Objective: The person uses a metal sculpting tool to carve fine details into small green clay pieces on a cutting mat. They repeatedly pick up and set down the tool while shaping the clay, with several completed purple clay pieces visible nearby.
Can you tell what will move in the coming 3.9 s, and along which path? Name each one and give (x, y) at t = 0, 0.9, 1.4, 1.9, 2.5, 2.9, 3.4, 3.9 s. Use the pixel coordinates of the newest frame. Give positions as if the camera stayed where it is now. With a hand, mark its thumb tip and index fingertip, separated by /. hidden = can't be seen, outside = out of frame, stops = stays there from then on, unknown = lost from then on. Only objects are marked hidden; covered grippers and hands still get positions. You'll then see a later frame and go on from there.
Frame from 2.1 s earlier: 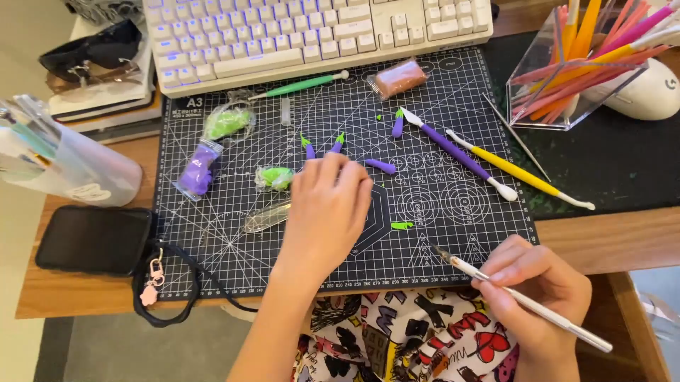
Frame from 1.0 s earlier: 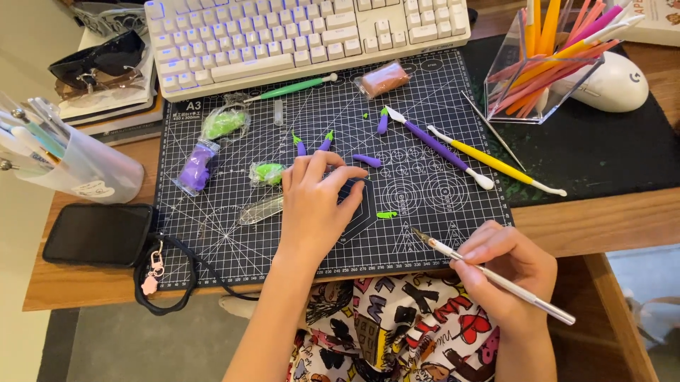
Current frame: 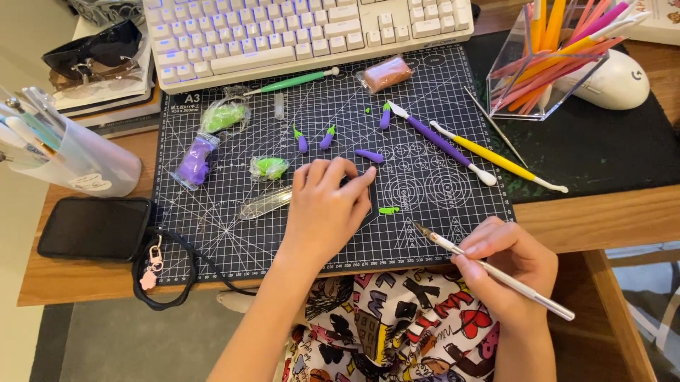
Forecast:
silver metal craft knife: (495, 272) (447, 261) (426, 258) (416, 259) (409, 257) stops
left hand: (366, 190)/(372, 174) (368, 195)/(360, 190) (381, 217)/(379, 207) stops
right hand: (457, 255)/(469, 258) (427, 244)/(430, 252) (411, 242)/(421, 261) (402, 240)/(405, 254) (398, 237)/(403, 254) stops

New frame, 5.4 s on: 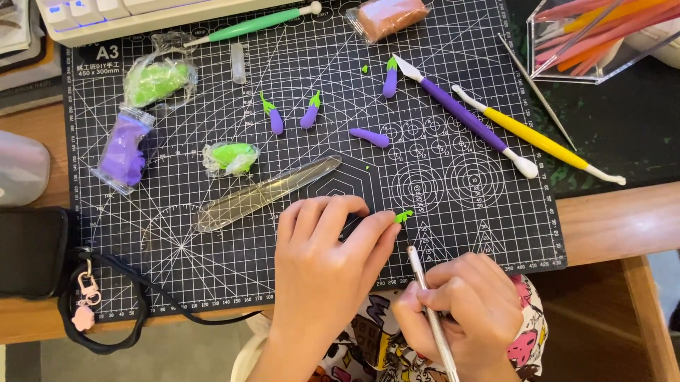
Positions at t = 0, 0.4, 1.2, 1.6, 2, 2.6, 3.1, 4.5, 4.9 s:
silver metal craft knife: (432, 316) (457, 308) (447, 302) (450, 300) (452, 299) (485, 298) (480, 295) (484, 295) (494, 298)
right hand: (416, 277)/(432, 306) (432, 277)/(455, 306) (422, 274)/(443, 301) (425, 273)/(448, 298) (425, 274)/(447, 302) (447, 276)/(453, 279) (442, 266)/(449, 277) (448, 269)/(457, 285) (448, 273)/(463, 291)

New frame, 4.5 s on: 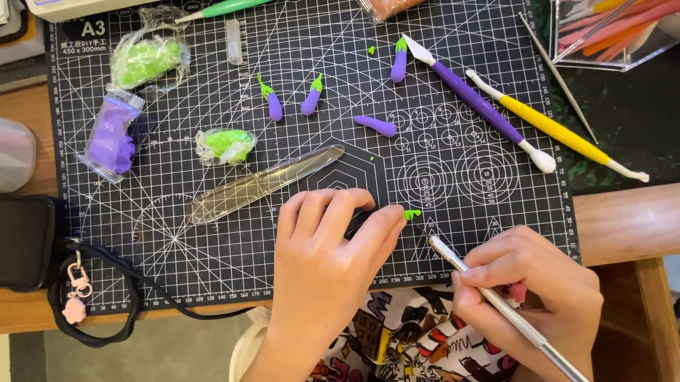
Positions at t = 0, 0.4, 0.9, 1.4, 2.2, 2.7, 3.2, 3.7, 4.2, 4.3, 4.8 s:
silver metal craft knife: (496, 300) (508, 304) (506, 301) (526, 304) (606, 334) (606, 334) (607, 336) (598, 333) (599, 320) (605, 317) (598, 325)
left hand: (402, 215)/(394, 217) (401, 216)/(395, 216) (401, 216)/(395, 216) (402, 217)/(394, 212) (392, 229)/(384, 228) (376, 164)/(366, 165) (400, 151)/(367, 149) (418, 151)/(423, 136) (389, 132)/(409, 96) (386, 129)/(402, 98) (402, 286)/(394, 241)
right hand: (457, 270)/(468, 289) (458, 275)/(474, 296) (457, 270)/(467, 288) (473, 288)/(491, 295) (536, 298)/(564, 311) (535, 299)/(561, 311) (538, 300)/(561, 312) (534, 296)/(561, 309) (537, 289)/(562, 296) (543, 285)/(569, 292) (531, 274)/(539, 267)

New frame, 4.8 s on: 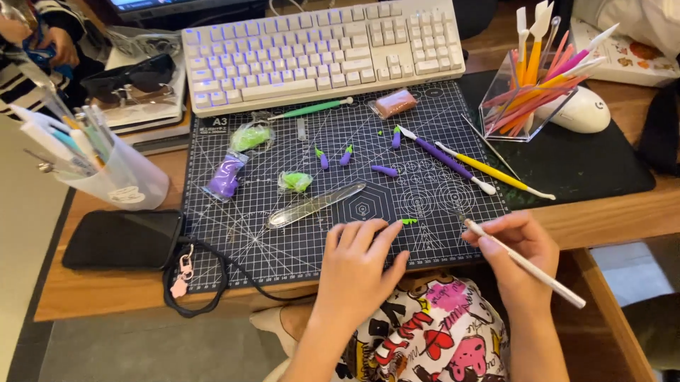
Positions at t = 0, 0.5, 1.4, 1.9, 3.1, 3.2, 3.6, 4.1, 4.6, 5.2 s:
silver metal craft knife: (521, 260) (459, 262) (473, 263) (475, 263) (477, 264) (477, 263) (466, 254) stops
left hand: (406, 251)/(400, 223) (404, 236)/(396, 209) (409, 236)/(406, 218) (411, 233)/(397, 206) (404, 212)/(398, 212) (405, 213)/(398, 207) (406, 232)/(402, 216) stops
right hand: (481, 237)/(483, 231) (432, 242)/(437, 247) (448, 243)/(455, 251) (446, 243)/(455, 251) (447, 244)/(456, 250) (447, 243)/(456, 249) (431, 236)/(439, 240) stops

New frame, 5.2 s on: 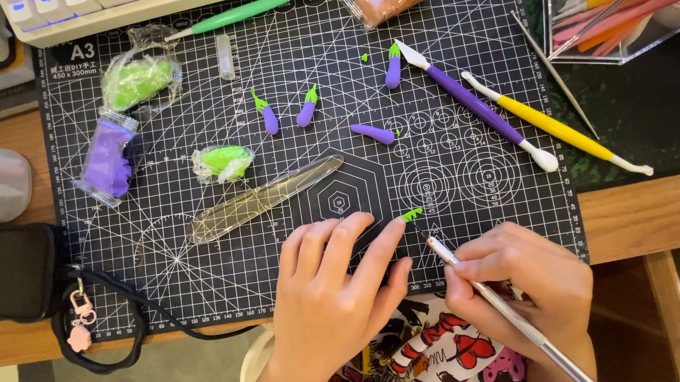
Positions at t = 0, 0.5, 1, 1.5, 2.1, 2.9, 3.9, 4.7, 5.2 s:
silver metal craft knife: (504, 307) (520, 300) (519, 292) (514, 289) (513, 287) (510, 291) (511, 297) (514, 294) (512, 291)
right hand: (446, 265)/(461, 281) (454, 268)/(472, 275) (453, 266)/(473, 272) (452, 262)/(468, 271) (447, 262)/(466, 269) (450, 261)/(473, 276) (453, 264)/(480, 286) (454, 262)/(473, 275) (453, 261)/(471, 272)

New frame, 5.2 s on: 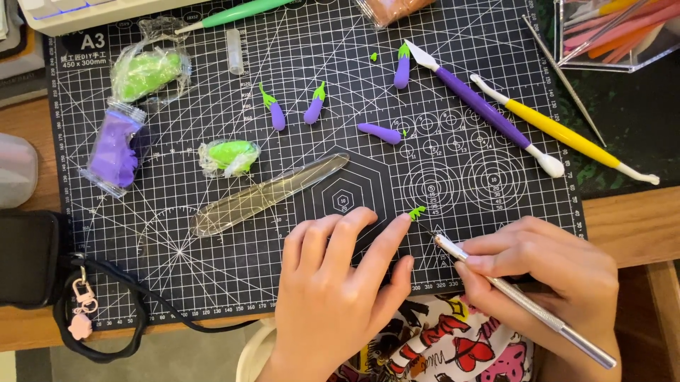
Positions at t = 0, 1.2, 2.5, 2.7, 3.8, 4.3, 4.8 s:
silver metal craft knife: (515, 295) (497, 313) (443, 312) (442, 312) (437, 316) (436, 317) (446, 327)
right hand: (456, 263)/(475, 274) (451, 283)/(476, 322) (419, 276)/(432, 290) (417, 274)/(432, 291) (417, 273)/(436, 302) (416, 276)/(434, 304) (425, 281)/(438, 308)

